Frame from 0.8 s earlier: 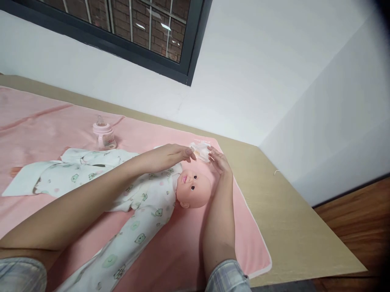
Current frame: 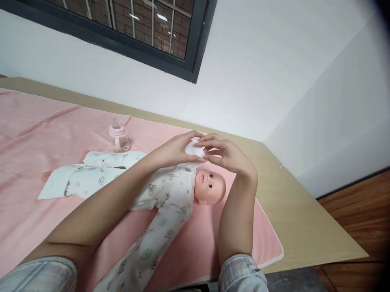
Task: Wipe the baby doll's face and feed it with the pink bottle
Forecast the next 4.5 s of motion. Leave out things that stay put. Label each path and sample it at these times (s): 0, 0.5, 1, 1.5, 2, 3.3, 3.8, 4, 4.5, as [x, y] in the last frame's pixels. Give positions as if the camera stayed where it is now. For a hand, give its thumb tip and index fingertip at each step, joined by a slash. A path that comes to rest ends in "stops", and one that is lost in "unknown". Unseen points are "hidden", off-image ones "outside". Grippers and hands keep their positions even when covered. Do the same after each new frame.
white wipe: [195, 149] [187, 148] [190, 152] [190, 155] [188, 155] [197, 176] [196, 175] [196, 175] [197, 171]
left hand: [206, 160]/[207, 141] [198, 151]/[200, 131] [194, 155]/[191, 150] [197, 159]/[186, 159] [200, 157]/[201, 156] [197, 178]/[195, 178] [195, 176]/[193, 176] [194, 176]/[193, 176] [194, 172]/[194, 173]
right hand: [204, 156]/[194, 147] [200, 155]/[196, 133] [206, 149]/[201, 138] [205, 149]/[201, 137] [197, 151]/[193, 136] [211, 159]/[205, 153] [210, 161]/[204, 158] stops

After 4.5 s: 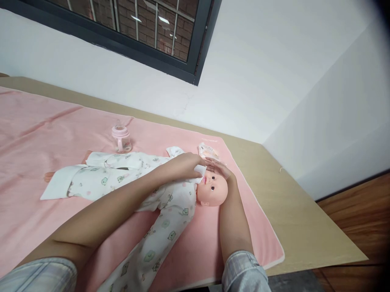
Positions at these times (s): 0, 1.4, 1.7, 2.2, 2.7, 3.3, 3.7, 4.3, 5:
left hand: [197, 173]/[196, 174] [203, 175]/[206, 178] [204, 177]/[207, 181] [203, 174]/[204, 178] [198, 171]/[199, 174] [199, 179]/[201, 180] [199, 177]/[195, 179] [198, 174]/[200, 175] [201, 172]/[200, 176]

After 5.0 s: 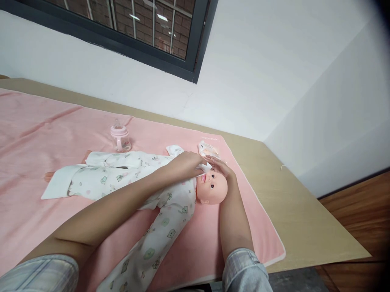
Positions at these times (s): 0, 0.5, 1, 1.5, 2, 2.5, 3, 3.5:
white wipe: [205, 168] [207, 167] [209, 172] [209, 169] [189, 141] [187, 146] [215, 153] [214, 142]
left hand: [200, 170]/[199, 174] [202, 169]/[202, 174] [204, 175]/[204, 181] [204, 172]/[204, 176] [186, 144]/[190, 148] [186, 147]/[188, 151] [157, 119]/[158, 113] [159, 120]/[159, 117]
right hand: [211, 159]/[206, 156] [211, 160]/[206, 156] [211, 159]/[206, 157] [211, 159]/[206, 156] [215, 146]/[214, 149] [197, 150]/[190, 153] [219, 152]/[216, 150] [216, 151]/[217, 141]

